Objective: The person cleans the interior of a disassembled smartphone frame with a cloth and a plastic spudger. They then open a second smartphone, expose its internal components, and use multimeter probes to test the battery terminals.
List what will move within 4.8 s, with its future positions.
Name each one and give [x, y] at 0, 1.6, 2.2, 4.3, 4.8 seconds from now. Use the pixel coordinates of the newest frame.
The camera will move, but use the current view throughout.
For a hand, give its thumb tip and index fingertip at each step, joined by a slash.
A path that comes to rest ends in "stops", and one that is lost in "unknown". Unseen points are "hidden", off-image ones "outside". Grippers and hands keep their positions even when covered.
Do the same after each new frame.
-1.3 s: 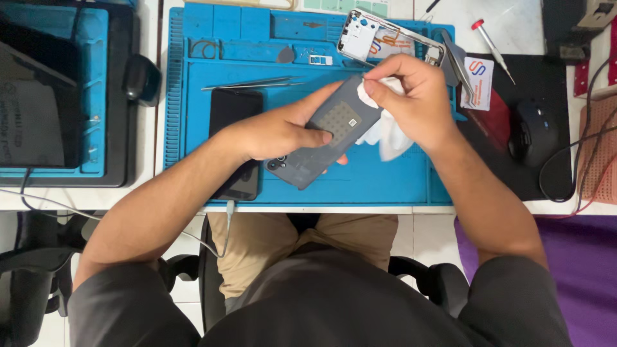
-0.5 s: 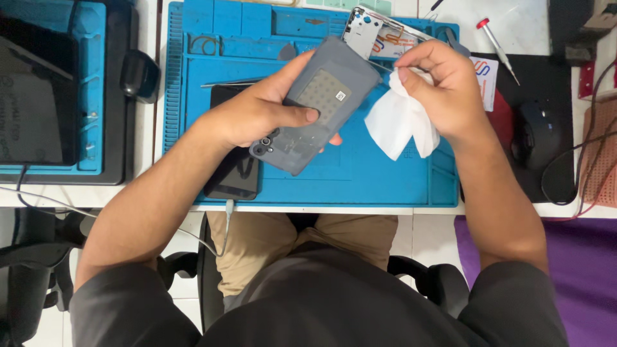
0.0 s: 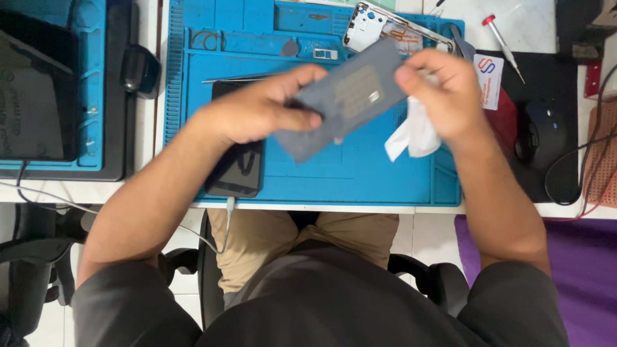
gray phone back cover: [342, 99] [248, 17] [226, 15] stops
white cleaning cloth: [416, 125] [462, 116] [391, 101] [530, 71] [530, 71]
white and silver phone midframe: [393, 31] [401, 55] [311, 62] [294, 55] [295, 55]
left hand: [322, 125]/[343, 92] [266, 29]/outside [266, 41]/outside outside/[330, 44] outside/[330, 47]
right hand: [399, 75]/[398, 74] [431, 74]/[450, 51] [336, 132]/[348, 124] unknown

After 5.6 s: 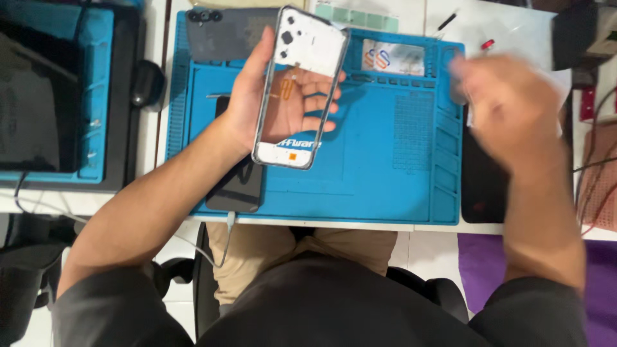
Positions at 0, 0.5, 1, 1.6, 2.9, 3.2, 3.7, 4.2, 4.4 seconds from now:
white and silver phone midframe: [300, 88] [298, 99] [299, 101] [301, 110] [319, 216] [331, 216] [337, 215] [334, 220] [331, 221]
blue toothbrush: hidden [379, 148] [398, 111] [394, 126] [418, 194] [425, 203] [412, 179] [416, 185] [400, 178]
left hand: [262, 29]/[337, 83] [267, 39]/[338, 97] [269, 40]/[340, 92] [277, 51]/[345, 100] [303, 154]/[365, 138] [305, 159]/[364, 143] [322, 165]/[367, 147] [323, 170]/[368, 158] [318, 170]/[368, 164]
right hand: [486, 80]/[468, 74] [393, 129]/[375, 126] [392, 130]/[374, 127] [391, 129]/[382, 126] [438, 185]/[428, 183] [443, 197]/[433, 193] [420, 190]/[412, 178] [423, 193]/[414, 180] [410, 189]/[400, 176]

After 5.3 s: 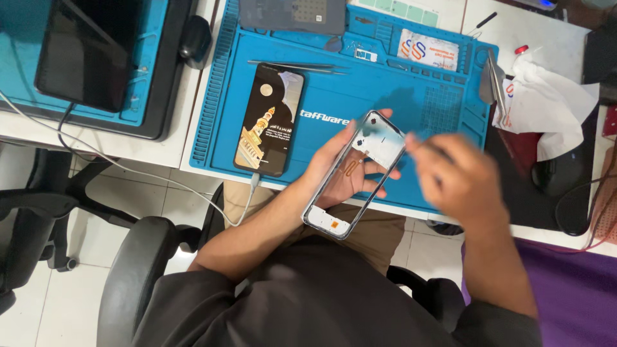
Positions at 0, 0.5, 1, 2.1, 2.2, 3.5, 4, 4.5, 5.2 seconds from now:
white and silver phone midframe: [355, 175] [356, 178] [354, 176] [345, 162] [342, 160] [328, 158] [331, 157] [339, 160] [351, 175]
blue toothbrush: [413, 143] [417, 121] [368, 175] [345, 207] [349, 206] [354, 211] [357, 213] [404, 210] [433, 183]
left hand: [350, 118]/[393, 114] [353, 119]/[394, 118] [354, 117]/[391, 118] [322, 112]/[356, 95] [316, 111]/[348, 92] [290, 116]/[328, 95] [293, 120]/[329, 96] [310, 115]/[350, 99] [333, 122]/[375, 105]
right hand: [421, 154]/[407, 138] [438, 136]/[412, 129] [387, 175]/[372, 168] [377, 199]/[356, 197] [378, 208]/[356, 205] [385, 217]/[361, 213] [389, 214]/[364, 212] [433, 214]/[407, 208] [461, 186]/[433, 184]

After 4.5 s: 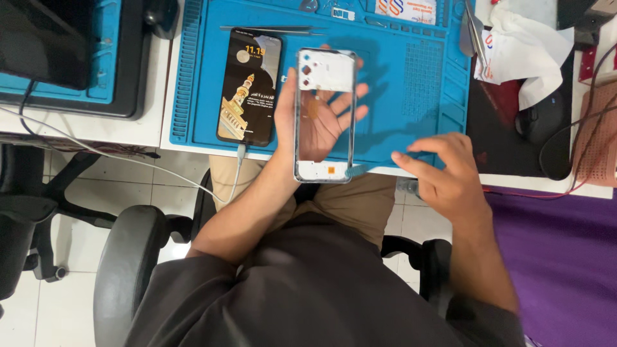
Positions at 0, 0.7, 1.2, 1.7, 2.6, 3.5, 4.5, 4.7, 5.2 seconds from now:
white and silver phone midframe: [325, 116] [339, 128] [349, 135] [344, 130] [344, 124] [324, 110] [329, 63] [323, 62] [320, 64]
blue toothbrush: [395, 160] [422, 127] [431, 84] [447, 88] [412, 142] [420, 142] [413, 117] [402, 134] [376, 142]
left hand: [291, 68]/[331, 48] [315, 71]/[357, 51] [330, 80]/[377, 71] [321, 76]/[366, 60] [320, 69]/[361, 55] [283, 62]/[323, 39] [292, 67]/[347, 50] [288, 67]/[338, 42] [288, 71]/[327, 40]
right hand: [424, 161]/[398, 156] [450, 126]/[422, 127] [457, 93]/[432, 83] [466, 94]/[448, 85] [446, 143]/[416, 138] [437, 147]/[421, 138] [404, 129]/[409, 109] [407, 145]/[395, 129] [400, 153]/[380, 134]

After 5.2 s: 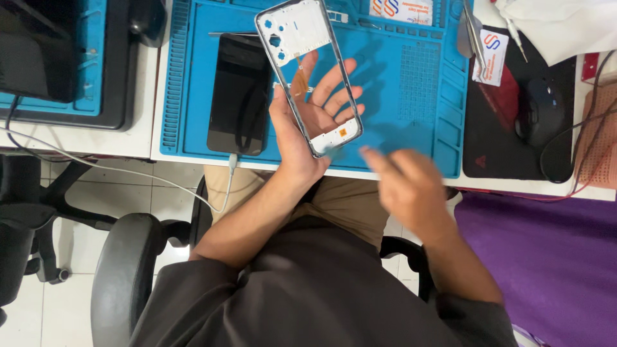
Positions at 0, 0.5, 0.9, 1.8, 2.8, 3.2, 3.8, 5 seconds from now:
white and silver phone midframe: [308, 75] [318, 77] [355, 101] [331, 75] [311, 77] [362, 144] [337, 134] [344, 134]
blue toothbrush: [368, 154] [383, 148] [441, 80] [381, 150] [462, 129] [459, 75] [416, 71] [456, 98]
left hand: [274, 84]/[315, 49] [281, 84]/[326, 52] [312, 93]/[369, 85] [296, 78]/[340, 45] [283, 97]/[319, 54] [308, 124]/[344, 78] [317, 100]/[344, 55] [328, 93]/[359, 50]
right hand: [393, 165]/[371, 147] [402, 158]/[382, 143] [464, 95]/[441, 75] [393, 161]/[378, 145] [427, 140]/[425, 124] [423, 106]/[410, 90] [425, 83]/[414, 63] [460, 117]/[438, 105]

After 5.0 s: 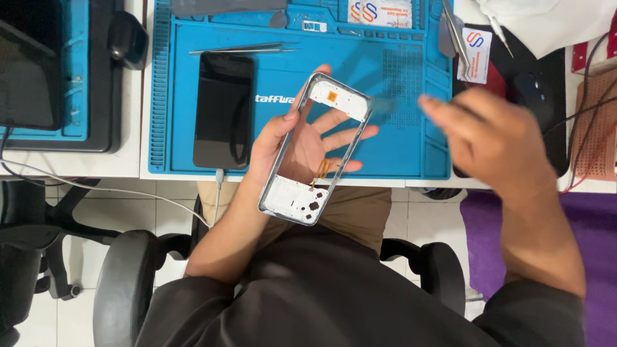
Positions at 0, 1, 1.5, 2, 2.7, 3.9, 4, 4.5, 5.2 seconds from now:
white and silver phone midframe: [315, 148] [321, 139] [323, 138] [323, 130] [326, 117] [325, 103] [324, 103] [308, 97] [286, 97]
blue toothbrush: [426, 106] [404, 139] [423, 121] [391, 164] [406, 142] [377, 163] [381, 158] [388, 153] [367, 165]
left hand: [291, 112]/[326, 64] [294, 102]/[333, 61] [296, 96]/[334, 56] [294, 93]/[329, 57] [291, 80]/[347, 63] [278, 77]/[329, 56] [278, 76]/[330, 56] [258, 75]/[308, 52] [240, 92]/[280, 53]
right hand: [433, 124]/[407, 114] [430, 141]/[406, 132] [440, 141]/[412, 130] [422, 167]/[390, 161] [422, 158]/[397, 149] [405, 163]/[379, 154] [405, 160]/[382, 151] [403, 166]/[388, 152] [377, 174]/[364, 161]

